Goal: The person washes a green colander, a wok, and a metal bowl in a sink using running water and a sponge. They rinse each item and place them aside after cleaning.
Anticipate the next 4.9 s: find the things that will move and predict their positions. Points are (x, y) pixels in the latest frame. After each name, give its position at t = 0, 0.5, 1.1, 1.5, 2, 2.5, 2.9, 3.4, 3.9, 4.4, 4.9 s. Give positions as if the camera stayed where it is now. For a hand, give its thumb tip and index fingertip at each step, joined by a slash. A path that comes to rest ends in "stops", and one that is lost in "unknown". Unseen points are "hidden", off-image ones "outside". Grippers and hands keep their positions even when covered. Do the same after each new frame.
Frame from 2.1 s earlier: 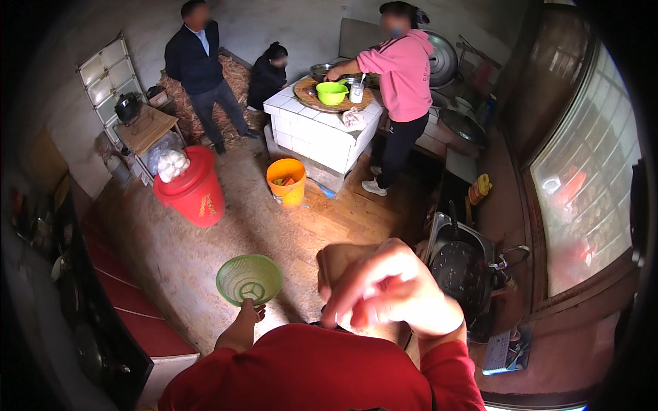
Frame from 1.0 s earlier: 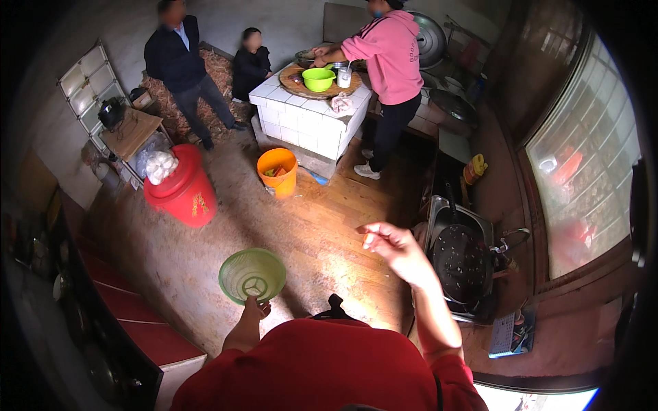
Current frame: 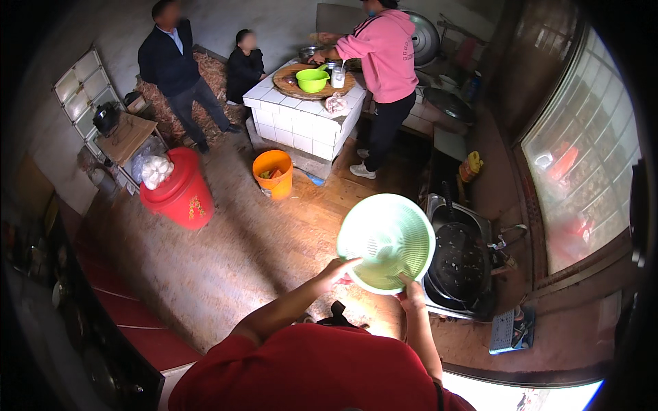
green plastic colander: (386, 244) (476, 259) (459, 238) (436, 229) (343, 230) (285, 241) (227, 291) (166, 300) (115, 258) (88, 240) (82, 227)
left hand: (359, 260)/(359, 263) (371, 270)/(373, 272) (324, 270)/(326, 272) (320, 269)/(322, 271) (312, 272)/(316, 263) (275, 273)/(283, 271) (242, 320)/(245, 316) (182, 321)/(187, 317) (122, 277)/(128, 276) (93, 256)/(97, 254) (70, 253)/(78, 253)
right hand: (400, 276)/(398, 271) (448, 277)/(440, 266) (443, 273)/(438, 260) (431, 265)/(429, 257) (370, 255)/(366, 250) (320, 250)/(318, 247) (306, 255)/(305, 257) (234, 250)/(234, 253) (147, 230)/(154, 236) (99, 215)/(102, 220) (89, 215)/(90, 218)

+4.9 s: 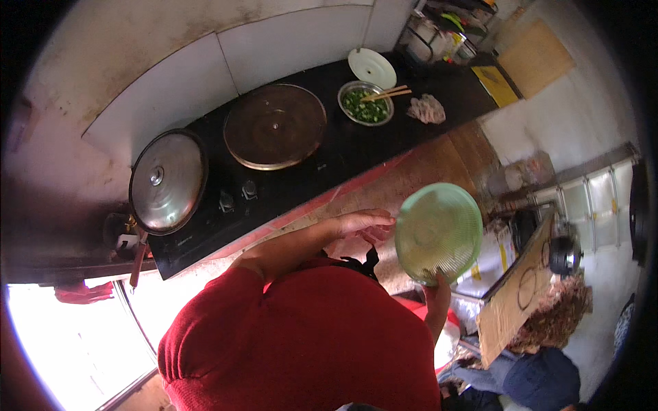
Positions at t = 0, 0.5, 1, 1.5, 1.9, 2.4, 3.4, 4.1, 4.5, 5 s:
green plastic colander: (438, 234) (445, 181) (433, 160) (438, 171) (439, 173) (442, 173) (438, 185) (481, 199) (508, 208) (520, 224)
round brown pot lid: (275, 126) (277, 125) (277, 125) (267, 103) (271, 108) (279, 121) (275, 121) (346, 114) hidden hidden
left hand: (390, 221)/(390, 220) (282, 163)/(285, 166) (272, 167)/(274, 166) (243, 146)/(245, 146) (250, 150)/(252, 146) (262, 165)/(264, 160) (255, 165)/(259, 167) (433, 176)/(430, 183) (497, 194)/(487, 195) (506, 198)/(501, 200)
right hand: (439, 274)/(437, 266) (447, 214)/(445, 211) (442, 189)/(439, 188) (445, 202)/(442, 198) (443, 205)/(440, 200) (447, 204)/(444, 199) (438, 218)/(435, 215) (477, 231)/(472, 226) (506, 235)/(501, 233) (521, 240)/(512, 240)

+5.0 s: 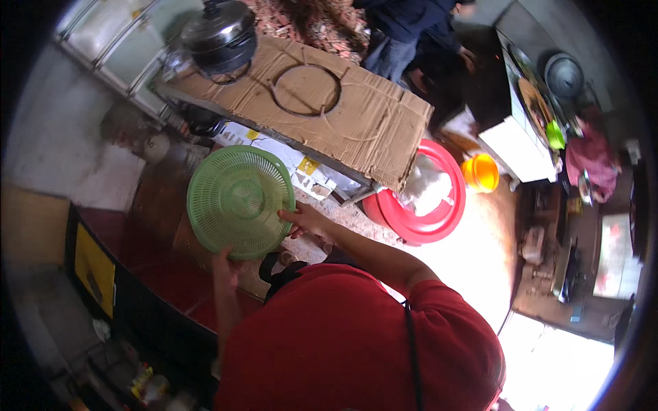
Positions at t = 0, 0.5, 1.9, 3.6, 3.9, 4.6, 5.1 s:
green plastic colander: (241, 201) (267, 186) (235, 313) (412, 266) (502, 276) (502, 358) (496, 368)
left hand: (226, 246)/(229, 242) (241, 222)/(248, 217) (273, 363)/(271, 355) (339, 262)/(346, 260) (423, 267)/(424, 271) (520, 296)/(515, 298) (518, 309)/(513, 309)
right hand: (280, 212)/(279, 210) (308, 211)/(302, 213) (277, 297)/(272, 292) (427, 291)/(420, 290) (485, 301)/(483, 304) (490, 359)/(489, 356) (485, 365)/(484, 362)

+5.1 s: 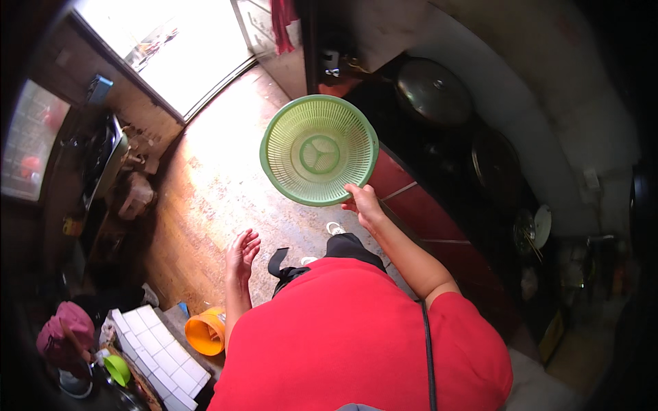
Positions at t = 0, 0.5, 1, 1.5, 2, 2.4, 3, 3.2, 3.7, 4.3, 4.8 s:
green plastic colander: (319, 150) (496, 148) (518, 127) (249, 98) (140, 144) (102, 147) (68, 193) (64, 197) (72, 189) (68, 241) (87, 216)
left hand: (244, 234)/(250, 231) (260, 247)/(263, 248) (304, 216)/(306, 217) (251, 212)/(255, 212) (144, 193)/(151, 192) (104, 174)/(114, 172) (80, 209)/(84, 207) (76, 211)/(80, 211) (82, 199)/(89, 204) (82, 244)/(85, 244) (96, 221)/(100, 219)
right hand: (347, 185)/(344, 187) (484, 183)/(480, 182) (507, 162)/(502, 158) (302, 108)/(302, 109) (173, 133)/(175, 135) (130, 131)/(133, 134) (115, 119)/(121, 116) (120, 114)/(125, 115) (115, 118)/(117, 121) (114, 117)/(115, 118) (116, 112)/(118, 115)

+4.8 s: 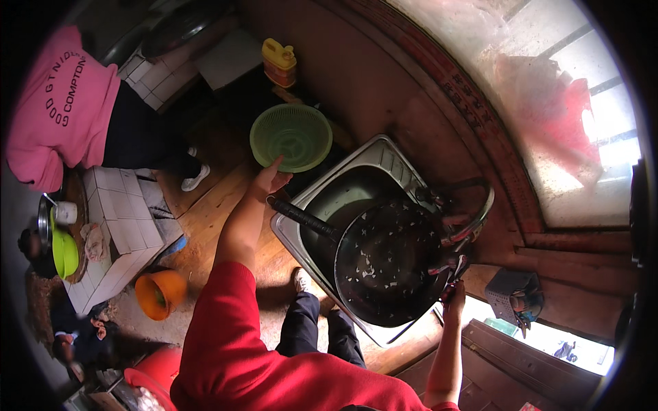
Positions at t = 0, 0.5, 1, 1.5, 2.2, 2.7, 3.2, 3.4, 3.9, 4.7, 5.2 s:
green plastic colander: (291, 138) (303, 156) stops
black wok with long handle: (391, 263) (396, 271) (397, 270) (393, 278) (389, 281) (391, 286) (392, 288) (392, 289) (392, 286) (388, 284) (393, 279)
left hand: (282, 157)/(286, 164) (305, 214)/(309, 195) (309, 225)/(311, 215) (295, 243)/(297, 234) (286, 259)/(287, 253) (292, 269)/(289, 263) (291, 274)/(292, 265) (288, 273)/(293, 262) (289, 266)/(287, 256) (282, 251)/(280, 245) (284, 246)/(284, 237)
right hand: (461, 282)/(454, 285) (460, 278)/(451, 281) (457, 275)/(449, 279) (460, 272)/(452, 278) (460, 251)/(451, 258) (463, 250)/(455, 258) (463, 249)/(457, 255) (463, 248)/(461, 252) (467, 241)/(467, 243) (468, 254)/(465, 261) (474, 258)/(465, 263)

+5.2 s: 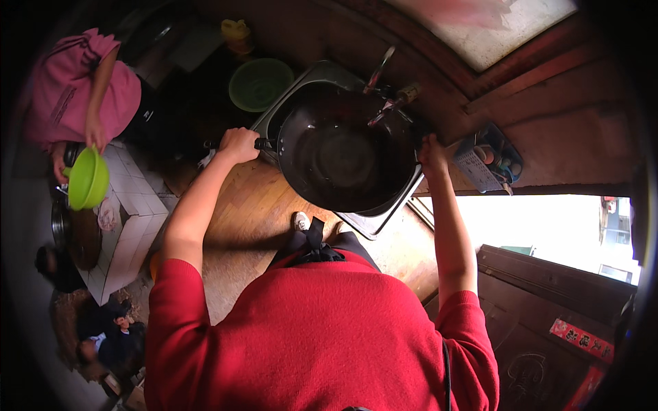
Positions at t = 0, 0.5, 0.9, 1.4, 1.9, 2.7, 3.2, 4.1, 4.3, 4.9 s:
black wok with long handle: (347, 151) (354, 156) (347, 159) (365, 172) (356, 195) (298, 359) (291, 363) (316, 320) (320, 316) (326, 315)
left hand: (254, 149)/(253, 144) (257, 159)/(258, 157) (252, 173)/(255, 161) (265, 193)/(260, 186) (267, 248)/(260, 240) (306, 392)/(300, 393) (331, 394)/(332, 401) (352, 350)/(355, 362) (357, 346)/(360, 359) (366, 347)/(367, 362)
right hand: (431, 132)/(425, 139) (432, 124)/(430, 127) (416, 117)/(419, 117) (428, 126)/(431, 123) (417, 134)/(414, 136) (304, 290)/(298, 295) (256, 306)/(261, 295) (388, 139)/(391, 127) (393, 135)/(397, 122) (401, 152)/(402, 134)

